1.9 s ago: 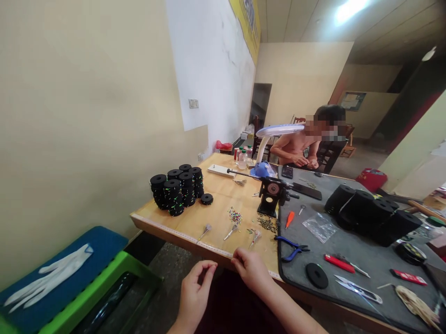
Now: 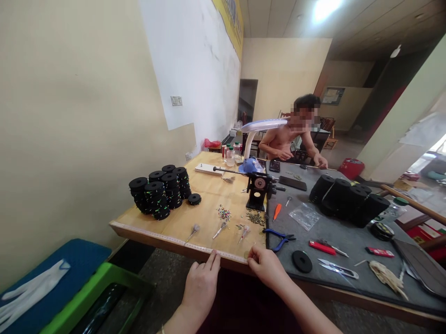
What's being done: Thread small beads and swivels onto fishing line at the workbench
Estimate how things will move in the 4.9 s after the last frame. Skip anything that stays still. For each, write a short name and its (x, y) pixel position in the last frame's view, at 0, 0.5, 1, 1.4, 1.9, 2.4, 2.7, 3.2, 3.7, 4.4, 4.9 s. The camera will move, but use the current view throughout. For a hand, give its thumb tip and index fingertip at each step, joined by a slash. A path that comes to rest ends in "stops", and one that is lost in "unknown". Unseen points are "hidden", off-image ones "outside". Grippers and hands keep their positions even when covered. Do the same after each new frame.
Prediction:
thin fishing line with beads and swivel: (233, 258) (234, 258) (240, 260) (257, 278) (261, 284) (260, 287) (260, 288) (265, 287) (264, 285) (266, 285) (264, 288)
left hand: (211, 266)/(220, 254) (213, 267)/(222, 254) (228, 261)/(232, 255) (255, 272)/(255, 283) (260, 285)/(259, 292) (256, 289)/(256, 295) (256, 288)/(255, 293) (264, 288)/(262, 290) (263, 282)/(257, 293) stops
right hand: (253, 260)/(249, 263) (253, 261)/(251, 262) (253, 262)/(251, 265) (261, 273)/(260, 283) (269, 288)/(264, 293) (268, 290)/(264, 296) (269, 290)/(266, 297) (274, 287)/(264, 281) (283, 280)/(273, 285) (277, 293)/(271, 287) (272, 288)/(270, 293)

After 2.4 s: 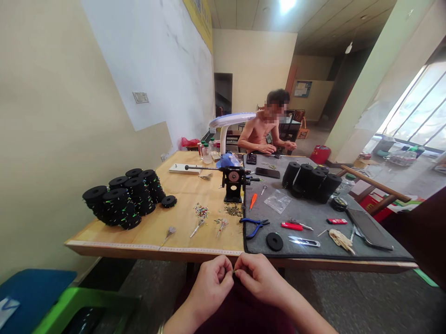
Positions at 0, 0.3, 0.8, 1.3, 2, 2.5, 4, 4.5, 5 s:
left hand: (230, 275)/(230, 279) (230, 273)/(229, 278) (236, 271)/(236, 274) (234, 266)/(231, 278) stops
right hand: (240, 273)/(237, 279) (241, 272)/(239, 279) (246, 269)/(236, 266) (254, 261)/(246, 267) (247, 273)/(241, 269) (244, 270)/(241, 275) (242, 272)/(237, 267) (242, 271)/(241, 274) (245, 269)/(241, 271)

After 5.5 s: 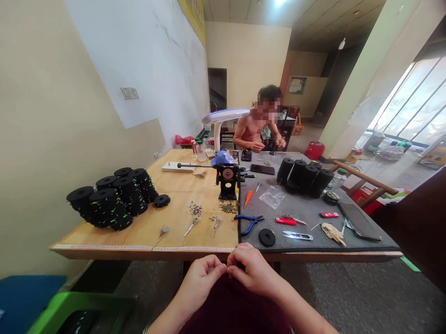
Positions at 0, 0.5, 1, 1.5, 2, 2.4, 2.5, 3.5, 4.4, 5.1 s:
thin fishing line with beads and swivel: (227, 267) (227, 265) (226, 266) (228, 264) (229, 265) (230, 263) (229, 261) (234, 257) (245, 260) (247, 266)
left hand: (228, 263)/(223, 277) (224, 255)/(226, 272) (228, 263)/(222, 275) (227, 262)/(221, 274) (227, 261)/(225, 272) (225, 256)/(223, 267) (224, 256)/(222, 266) (239, 266)/(241, 251) (247, 259)/(242, 265) (244, 262)/(239, 270)
right hand: (230, 270)/(229, 271) (232, 265)/(233, 270) (231, 267)/(231, 271) (233, 264)/(234, 270) (236, 266)/(235, 269) (243, 266)/(237, 270) (242, 263)/(238, 267) (240, 259)/(238, 263) (253, 260)/(248, 264) (260, 250)/(256, 251)

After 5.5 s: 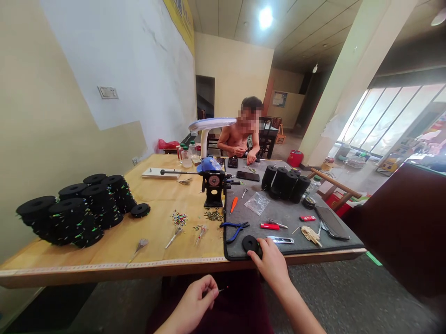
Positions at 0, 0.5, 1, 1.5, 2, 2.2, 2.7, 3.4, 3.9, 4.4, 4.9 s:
black foam spool: (250, 244) (244, 240) (219, 282) (212, 277) (223, 306) (220, 290) (221, 284) (217, 285) (218, 286) (221, 295) (212, 302)
thin fishing line with beads and swivel: (224, 289) (224, 301) (228, 321) (228, 332) hidden hidden hidden hidden hidden hidden (224, 291)
left hand: (222, 288)/(216, 296) (219, 308)/(222, 312) (216, 301)/(216, 260) (215, 285)/(214, 253) (221, 324)/(229, 275) (220, 307)/(221, 268) (217, 295)/(217, 270) (216, 290)/(213, 282) (220, 291)/(220, 281) (218, 284)/(218, 284) (218, 287)/(218, 290)
right hand: (252, 250)/(255, 242) (249, 245)/(251, 240) (227, 280)/(223, 274) (220, 293)/(221, 299) (227, 271)/(230, 277) (225, 277)/(229, 285) (224, 283)/(224, 280) (221, 285)/(219, 286) (221, 290)/(218, 289) (223, 297)/(220, 297) (228, 290)/(226, 290)

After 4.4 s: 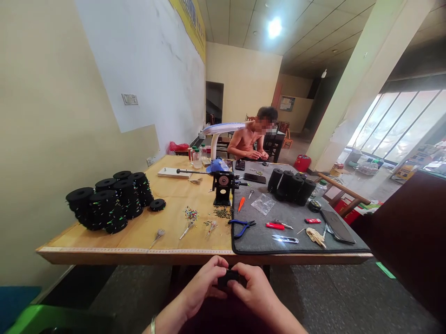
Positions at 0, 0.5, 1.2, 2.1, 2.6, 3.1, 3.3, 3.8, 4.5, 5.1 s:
black foam spool: (231, 278) (223, 284) (225, 280) (226, 280) (227, 280) (229, 280) (229, 280) (227, 286) stops
left hand: (229, 269)/(228, 270) (227, 273)/(227, 277) (224, 279)/(226, 265) (231, 277)/(229, 267) (230, 278)/(229, 263) (230, 283)/(230, 268) (229, 285)/(231, 266) (231, 281)/(231, 271) (228, 282)/(228, 274) (230, 279)/(228, 271)
right hand: (232, 283)/(229, 283) (237, 277)/(234, 277) (232, 267)/(233, 275) (235, 268)/(232, 273) (234, 266)/(233, 273) (235, 265)/(234, 271) (235, 266)/(234, 273) (233, 271)/(232, 278) stops

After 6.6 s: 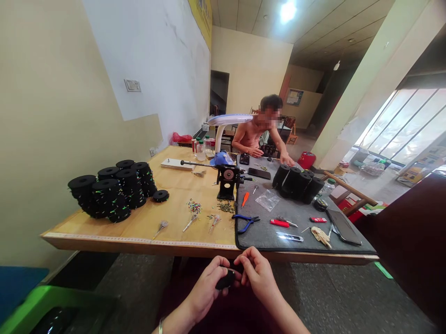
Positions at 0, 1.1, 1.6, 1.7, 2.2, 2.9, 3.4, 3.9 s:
black foam spool: (225, 279) (197, 273) (195, 273) (194, 273) (202, 261) (213, 266) stops
small pin: hidden (200, 218) (205, 228) (206, 230) (213, 246) hidden hidden hidden
left hand: (229, 269)/(228, 268) (197, 261)/(198, 261) (196, 260)/(197, 260) (194, 259)/(196, 260) (199, 259)/(199, 255) (211, 262)/(212, 256) stops
right hand: (240, 254)/(240, 262) (206, 217)/(204, 218) (202, 218)/(201, 219) (202, 217)/(201, 219) (218, 239)/(219, 245) (219, 259)/(219, 265) (219, 260)/(217, 266) (218, 262)/(216, 268)

